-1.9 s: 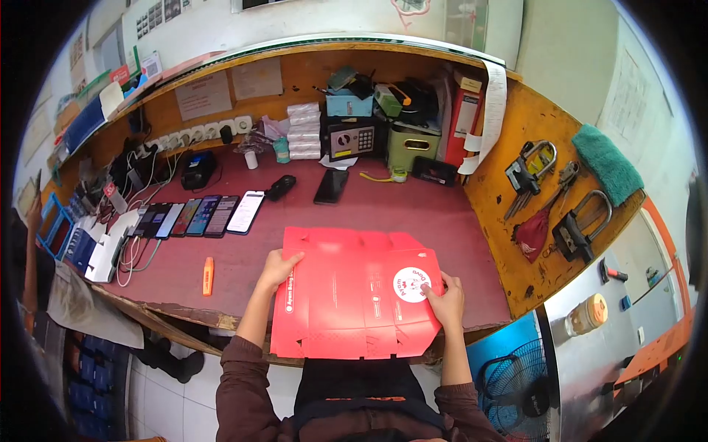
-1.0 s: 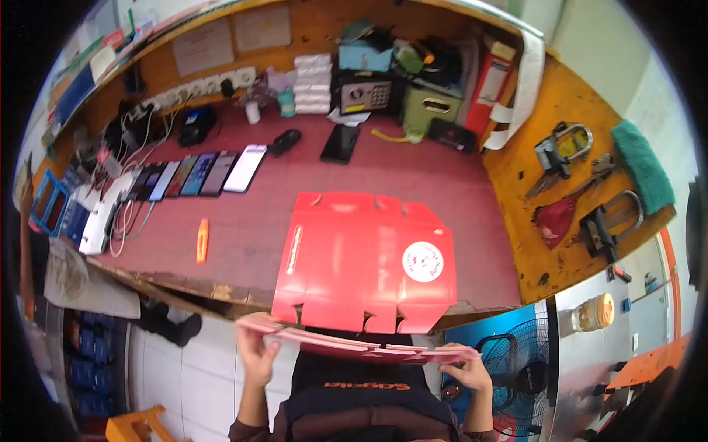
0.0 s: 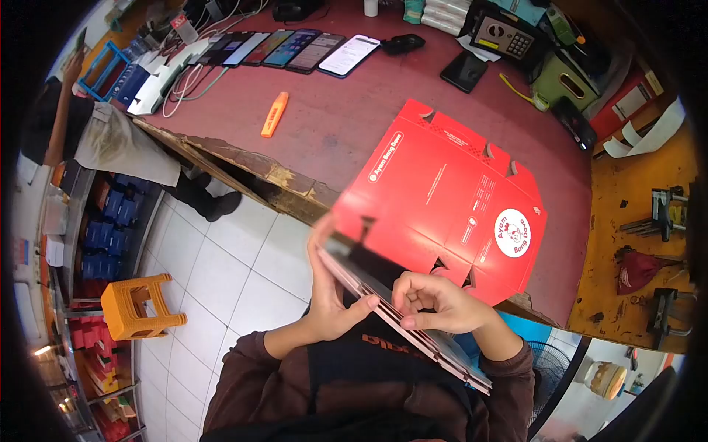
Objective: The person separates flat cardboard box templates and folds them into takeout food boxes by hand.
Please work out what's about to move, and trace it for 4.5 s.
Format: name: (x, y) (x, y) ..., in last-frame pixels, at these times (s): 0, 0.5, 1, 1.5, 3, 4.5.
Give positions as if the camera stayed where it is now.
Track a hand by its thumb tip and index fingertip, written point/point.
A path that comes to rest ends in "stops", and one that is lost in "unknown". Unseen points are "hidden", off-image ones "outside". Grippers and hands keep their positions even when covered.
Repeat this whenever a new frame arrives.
stack of red cardboard box templates: (398, 323) (397, 312) (396, 308) stops
right hand: (401, 326)/(400, 311) (408, 308)/(405, 299) (409, 313)/(402, 301) (414, 310)/(403, 298) (400, 316)/(395, 301) (395, 315)/(397, 307)

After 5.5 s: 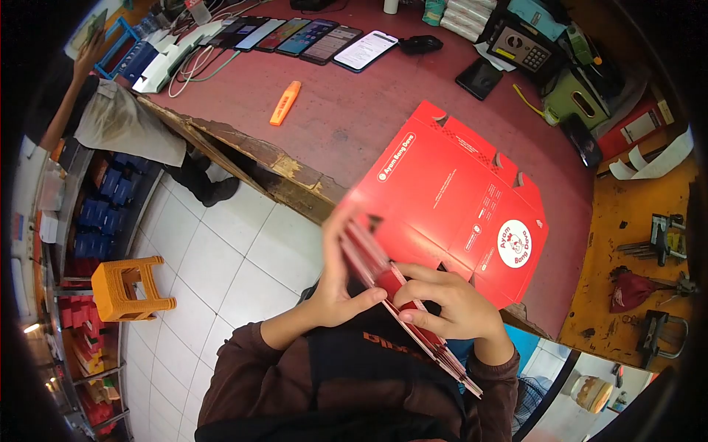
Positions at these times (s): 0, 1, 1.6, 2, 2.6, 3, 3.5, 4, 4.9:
stack of red cardboard box templates: (402, 309) (399, 309) (399, 308) (397, 314) (365, 312) (381, 275) (384, 260) (376, 270) (426, 337)
single red cardboard box template: (449, 208) (449, 208) (449, 208) (449, 208) (449, 208) (449, 208) (455, 206) (477, 209) (598, 229)
left hand: (383, 290)/(350, 209) (381, 290)/(349, 210) (380, 289)/(351, 209) (377, 292)/(349, 212) (365, 266)/(348, 181) (388, 183)/(381, 153) (387, 167)/(382, 146) (382, 149)/(393, 147) (394, 319)/(400, 256)
right hand: (402, 320)/(404, 309) (399, 318)/(399, 309) (405, 312)/(403, 307) (402, 312)/(404, 307) (400, 307)/(404, 299) (405, 287)/(412, 283) (407, 274)/(411, 270) (410, 278)/(414, 274) (559, 369)/(582, 308)

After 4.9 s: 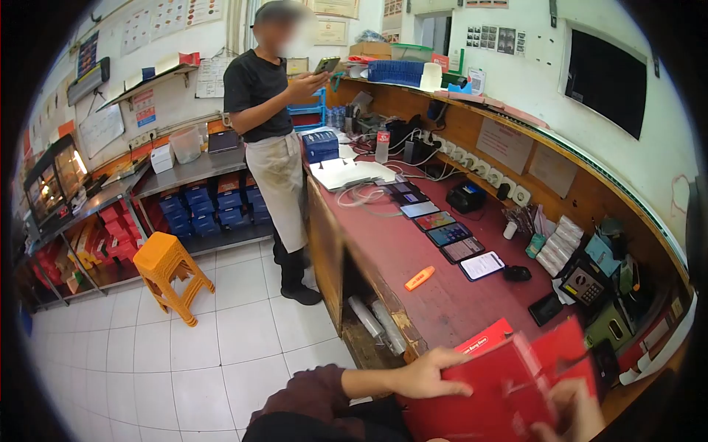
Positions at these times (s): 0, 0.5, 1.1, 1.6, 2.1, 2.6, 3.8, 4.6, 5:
stack of red cardboard box templates: (481, 403) (541, 380) (549, 378) (542, 373) (543, 383) (533, 401) (533, 403) (527, 401) (518, 390)
single red cardboard box template: (553, 359) (582, 336) hidden hidden hidden hidden hidden hidden hidden
left hand: (467, 397)/(481, 373) (512, 336)/(516, 322) (514, 343)/(511, 309) (513, 348)/(505, 327) (512, 362)/(498, 328) (475, 418)/(480, 396) (508, 403)/(492, 388) (497, 393)/(484, 378) (461, 374)/(465, 349)
right hand: (537, 424)/(547, 390) (609, 435)/(610, 415) (571, 439)/(582, 428) (590, 374)/(641, 341) (548, 365)/(572, 357) (480, 419)/(496, 416) (486, 441)/(521, 430) (528, 428)/(554, 415) (533, 440)/outside

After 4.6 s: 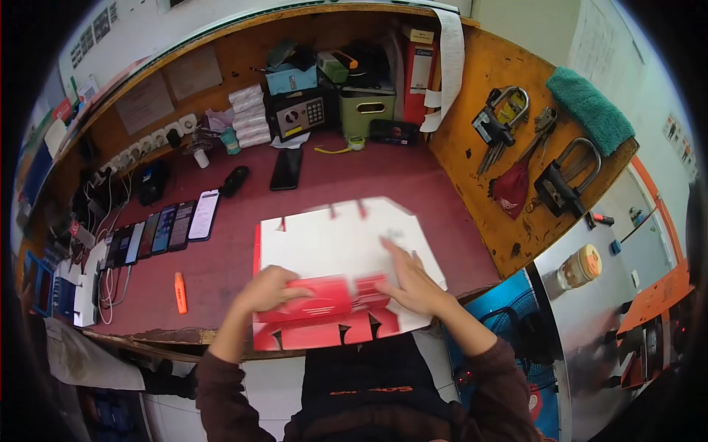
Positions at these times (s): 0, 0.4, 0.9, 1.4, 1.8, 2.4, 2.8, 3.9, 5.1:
stack of red cardboard box templates: (345, 265) (330, 263) (343, 253) (365, 243) (378, 239) (367, 233) (359, 242) (353, 202) (351, 248)
left hand: (313, 295)/(289, 299) (274, 319)/(248, 305) (292, 305)/(266, 303) (345, 301)/(312, 278) (350, 270)/(349, 263) (351, 278)/(352, 271) (362, 292)/(357, 280) (318, 242)/(264, 233) (354, 280)/(343, 257)
right hand: (379, 279)/(388, 239) (407, 264)/(420, 252) (416, 266)/(422, 259) (437, 246)/(444, 234) (430, 295)/(430, 260) (400, 244)/(404, 225) (410, 235)/(425, 199) (405, 229)/(413, 213) (360, 262)/(358, 241)

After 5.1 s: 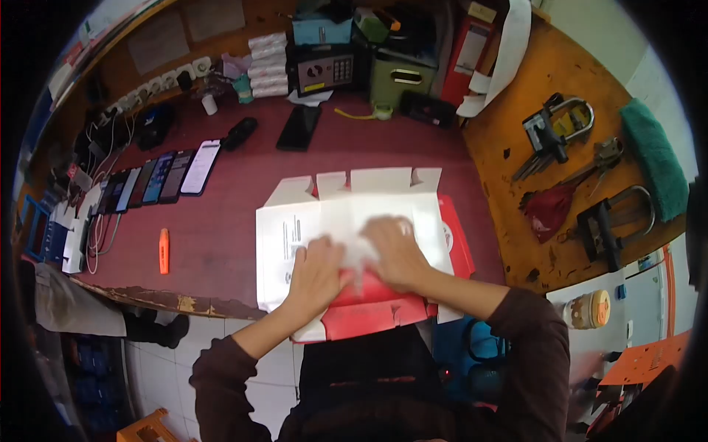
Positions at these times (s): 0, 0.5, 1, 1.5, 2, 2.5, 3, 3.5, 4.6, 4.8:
stack of red cardboard box templates: (354, 238) (355, 245) (362, 235) (364, 243) (358, 253) (354, 241) (352, 238) (362, 247) (386, 254) (342, 269)
left hand: (351, 274)/(343, 246) (381, 282)/(357, 271) (383, 280)/(365, 286) (355, 247)/(344, 222) (336, 353)/(317, 310) (313, 268)/(303, 262) (326, 274)/(309, 233) (366, 324)/(364, 291) unknown
right hand: (362, 257)/(364, 232) (423, 271)/(444, 230) (424, 247)/(430, 235) (421, 273)/(430, 236) (400, 302)/(411, 293) (392, 296)/(402, 286) (361, 253)/(381, 215) (377, 284)/(396, 238) (490, 147)/(496, 94) (460, 181)/(448, 98)

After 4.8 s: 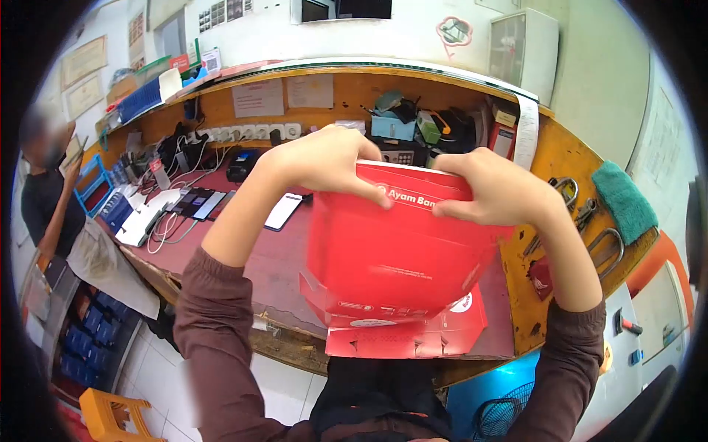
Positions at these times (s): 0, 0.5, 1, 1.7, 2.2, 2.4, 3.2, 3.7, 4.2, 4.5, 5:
stack of red cardboard box templates: (398, 243) (417, 224) (428, 224) (404, 274) (404, 269) (404, 274) (399, 303) (420, 289) (403, 293) (404, 290) (410, 277)
left hand: (383, 203)/(370, 178) (397, 186)/(378, 164) (379, 201)/(366, 178) (382, 312)/(357, 306) (382, 301)/(381, 277) (387, 320)/(383, 302) (362, 267)/(367, 284) (360, 284)/(353, 268) (359, 295)/(349, 293) (363, 291)/(349, 290) (356, 270)/(354, 276)
right hand: (446, 207)/(445, 179) (472, 195)/(475, 175) (488, 215)/(502, 194) (411, 320)/(441, 320) (389, 288)/(397, 259) (398, 285)/(401, 259) (444, 333)/(444, 319) (451, 332)/(455, 317) (447, 308)/(464, 318) (447, 310)/(465, 320) (453, 316)/(471, 296)

